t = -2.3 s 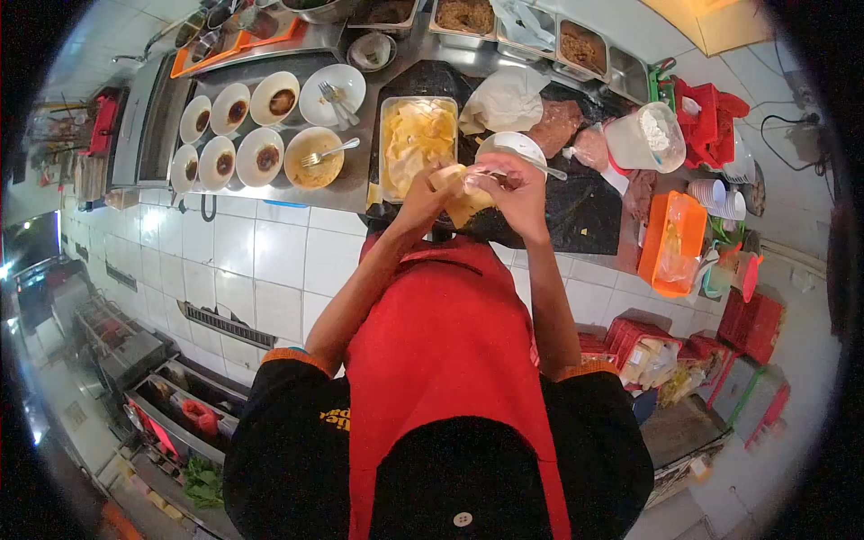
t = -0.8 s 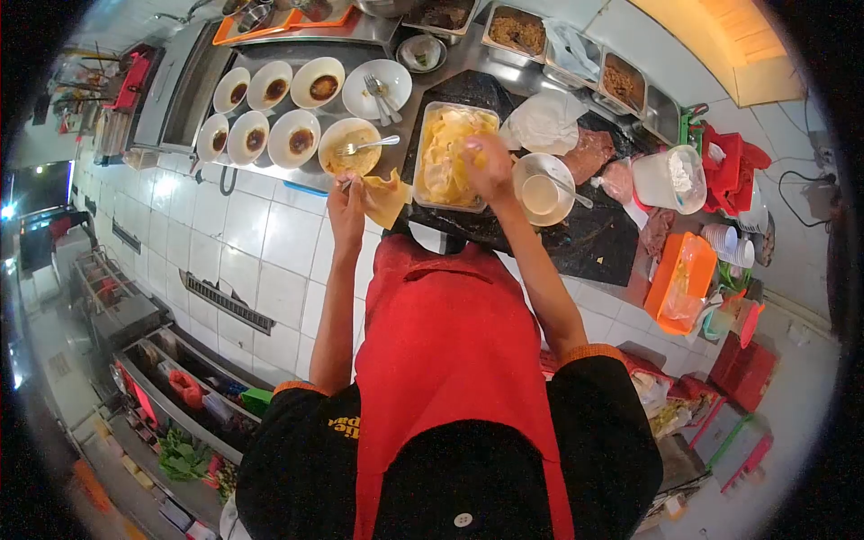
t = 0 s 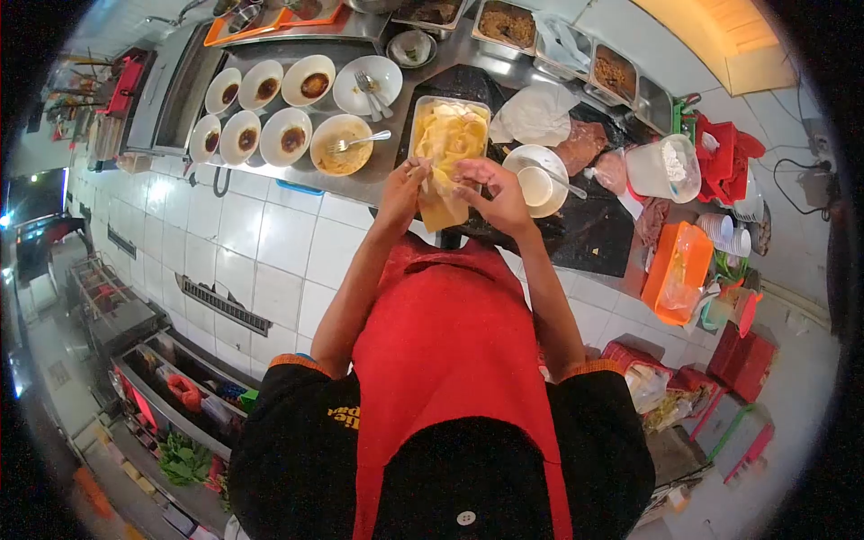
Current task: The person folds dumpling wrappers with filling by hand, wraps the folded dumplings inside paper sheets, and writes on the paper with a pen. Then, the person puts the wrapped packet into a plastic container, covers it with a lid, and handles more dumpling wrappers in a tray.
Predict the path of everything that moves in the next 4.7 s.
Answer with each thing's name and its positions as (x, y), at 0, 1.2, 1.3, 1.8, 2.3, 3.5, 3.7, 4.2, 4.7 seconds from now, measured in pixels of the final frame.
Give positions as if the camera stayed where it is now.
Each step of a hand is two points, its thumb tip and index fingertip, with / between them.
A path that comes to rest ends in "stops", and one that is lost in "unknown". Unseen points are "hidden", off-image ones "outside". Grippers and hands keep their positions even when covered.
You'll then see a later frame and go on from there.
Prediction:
yellow dumpling wrappers: (440, 197) (455, 195) (457, 196) (457, 190) (462, 206) (449, 156) (449, 153) (443, 162) (443, 162)
left hand: (426, 164)/(431, 163) (468, 185)/(467, 176) (470, 190)/(468, 179) (453, 170)/(456, 166) (457, 187)/(460, 185) (488, 149)/(478, 115) (488, 152)/(480, 118) (469, 156)/(466, 121) (392, 181)/(387, 162)
right hand: (458, 188)/(457, 166) (473, 196)/(469, 171) (476, 195)/(471, 172) (487, 189)/(490, 172) (472, 193)/(472, 177) (525, 183)/(528, 180) (540, 204)/(543, 202) (625, 196)/(627, 195) (679, 179)/(681, 179)

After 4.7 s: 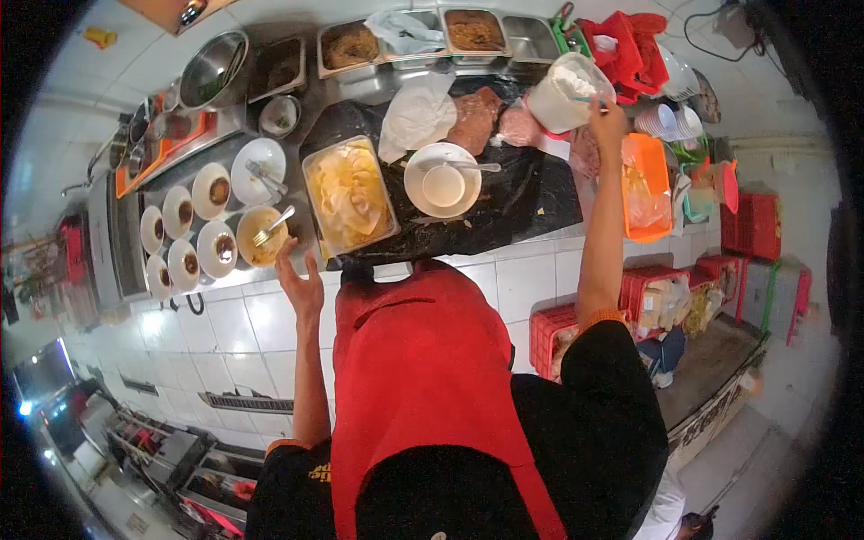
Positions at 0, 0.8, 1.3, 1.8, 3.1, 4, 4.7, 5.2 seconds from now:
white paper sheet: (417, 116) (417, 116) (417, 116) (417, 116) (369, 118) (360, 164) (365, 161) (368, 167)
blue plastic spoon: (585, 97) (366, 197) (355, 163) (373, 157) hidden hidden hidden hidden
left hand: (308, 254)/(295, 240) (300, 270)/(286, 262) (301, 281)/(288, 273) (302, 283)/(290, 275) (344, 214)/(318, 200) (311, 181)/(312, 182) (302, 212)/(304, 219) (359, 202)/(341, 183)
right hand: (586, 99)/(589, 97) (400, 188)/(394, 183) (372, 160)/(365, 153) (394, 160)/(382, 150) (389, 79)/(386, 74) (378, 160)/(382, 151) (412, 156)/(422, 137) (396, 161)/(401, 152)

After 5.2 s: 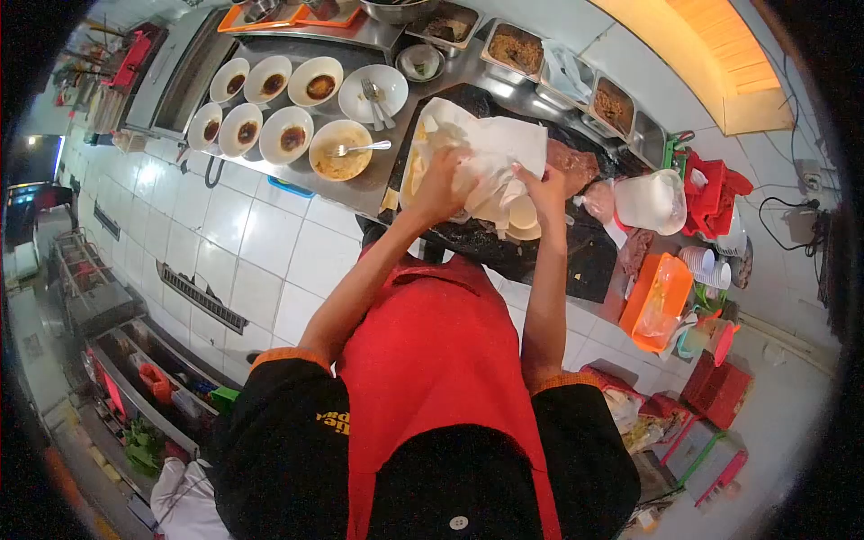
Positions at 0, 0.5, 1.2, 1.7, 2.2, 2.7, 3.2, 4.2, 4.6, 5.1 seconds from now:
clear rectangular plastic container of wrappers: (432, 165) (432, 165) (432, 165) (432, 165) (432, 165) (432, 165) (445, 167) (449, 170) (440, 166) (440, 166)
white paper sheet: (483, 155) (477, 161) (450, 156) (445, 159) (446, 154) (447, 156) (445, 172) (448, 168) (440, 164) (440, 164)
left hand: (474, 178)/(468, 153) (460, 231)/(460, 212) (448, 177)/(453, 153) (428, 166)/(431, 135) (448, 155)/(447, 133) (437, 147)/(436, 126) (438, 190)/(461, 136) (454, 203)/(490, 143) (430, 208)/(437, 192) (446, 278)/(452, 261)
right hand: (514, 167)/(518, 162) (515, 168)/(519, 162) (451, 157)/(453, 141) (448, 149)/(469, 127) (452, 151)/(474, 132) (444, 150)/(463, 129) (462, 199)/(477, 149) (578, 311)/(590, 306) (592, 273)/(599, 268) (577, 268)/(580, 265)

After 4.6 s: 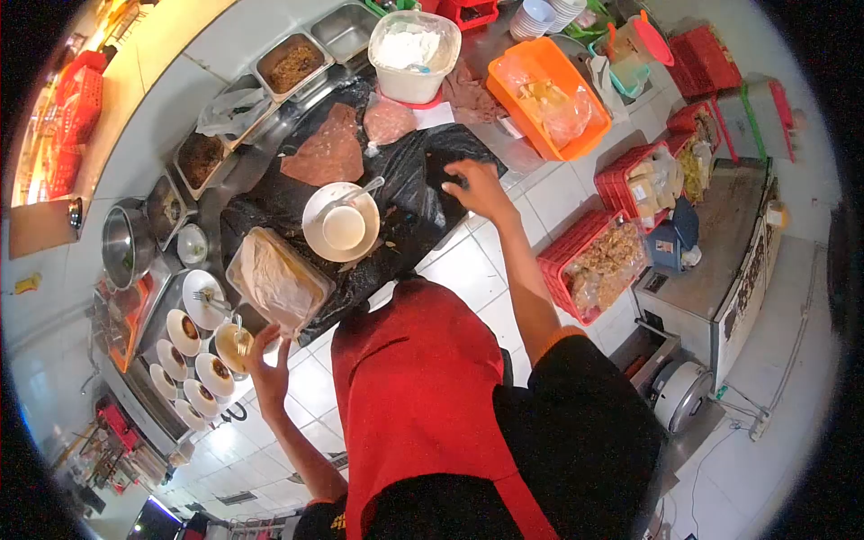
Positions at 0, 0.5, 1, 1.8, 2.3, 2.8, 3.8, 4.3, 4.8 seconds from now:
brown cloth: (327, 150) (327, 150) (327, 150) (336, 128) (463, 147) (441, 146) (447, 130) stops
dark knife: (450, 180) (432, 197) (451, 251) hidden hidden hidden hidden hidden hidden
left hand: (285, 342)/(275, 328) (344, 365)/(333, 352) (459, 391)/(459, 394) (425, 299)/(417, 291) (447, 153)/(454, 154) (362, 297)/(350, 301) (264, 311)/(246, 310) (299, 211)/(288, 205) (340, 190)/(328, 182)
right hand: (446, 187)/(448, 171) (428, 204)/(429, 196) (464, 248)/(455, 234) (341, 136)/(330, 126) (473, 142)/(469, 141) (427, 139)/(410, 132) (355, 36)/(350, 28) (405, 7)/(407, 2) (420, 28)/(410, 24)

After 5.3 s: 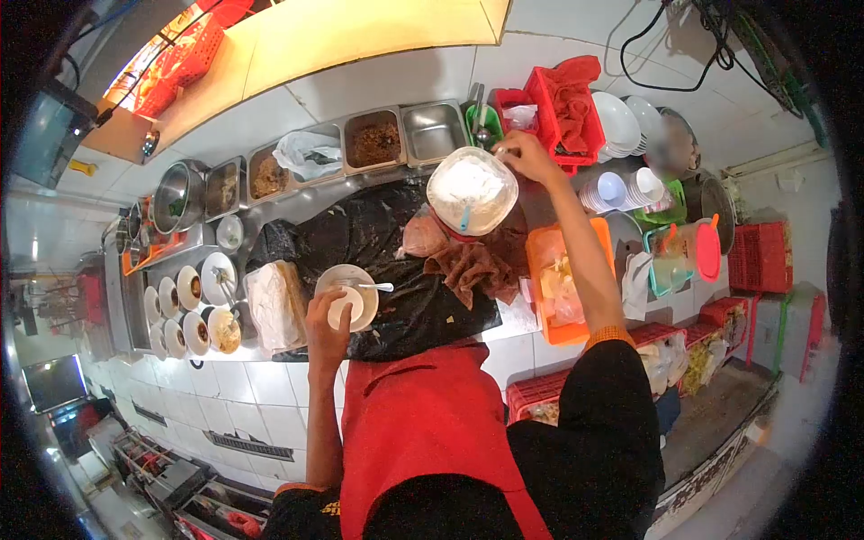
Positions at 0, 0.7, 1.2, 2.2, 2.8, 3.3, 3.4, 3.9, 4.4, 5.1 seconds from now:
white marker pen: (505, 151) (409, 249) (318, 340) (277, 309) (283, 301) (285, 301) (285, 302) (288, 306) (291, 313) (291, 314)
black marker cap: hidden (372, 274) (302, 357) (261, 300) stops
left hand: (348, 307)/(342, 294) (375, 289)/(364, 266) (304, 359)/(302, 353) (280, 331)/(256, 290) unknown
right hand: (500, 155)/(495, 148) (436, 222)/(428, 218) (300, 345)/(303, 347) (269, 312)/(268, 305) (273, 302)/(277, 298) (278, 303)/(279, 300) (277, 302)/(279, 300) (280, 307)/(281, 304) (282, 313)/(284, 309) (281, 314)/(283, 311)

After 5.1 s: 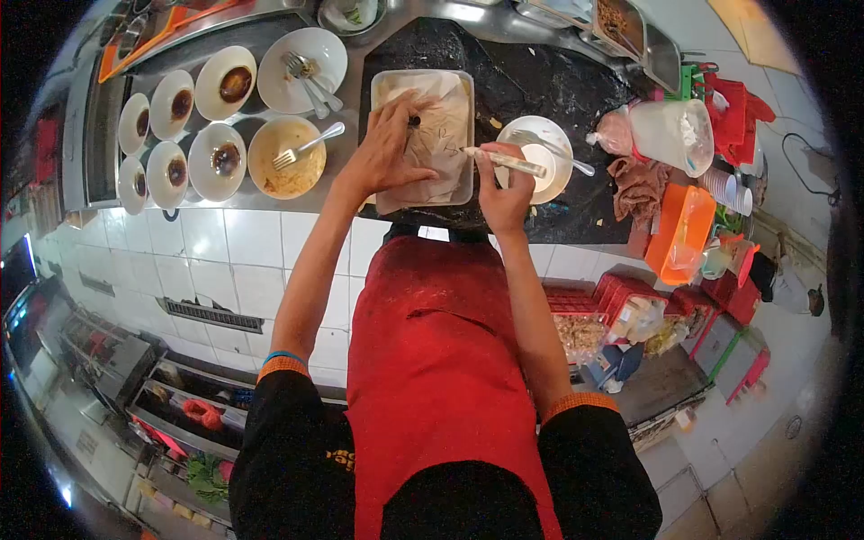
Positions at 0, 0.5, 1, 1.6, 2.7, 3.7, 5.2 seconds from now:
clear rectangular plastic container of wrappers: (423, 140) (423, 140) (423, 140) (423, 140) (423, 140) (423, 140) (516, 140)
white paper sheet: (431, 140) (431, 140) (431, 140) (431, 140) (431, 140) (431, 140) (519, 143)
white marker pen: (506, 161) (511, 161) (548, 169) (755, 142) hidden hidden hidden
black marker cap: (413, 121) (449, 148) (509, 189) hidden hidden hidden hidden
left hand: (434, 173)/(421, 107) (465, 193)/(455, 141) (518, 220)/(537, 172) (527, 193)/(520, 146) (546, 231)/(532, 216) (541, 233)/(521, 219) (378, 188)/(373, 191)
right hand: (480, 155)/(486, 150) (481, 157)/(488, 151) (528, 184)/(532, 175) (746, 131)/(745, 131) (597, 218)/(597, 208) (640, 200)/(646, 192) (561, 183)/(563, 188)

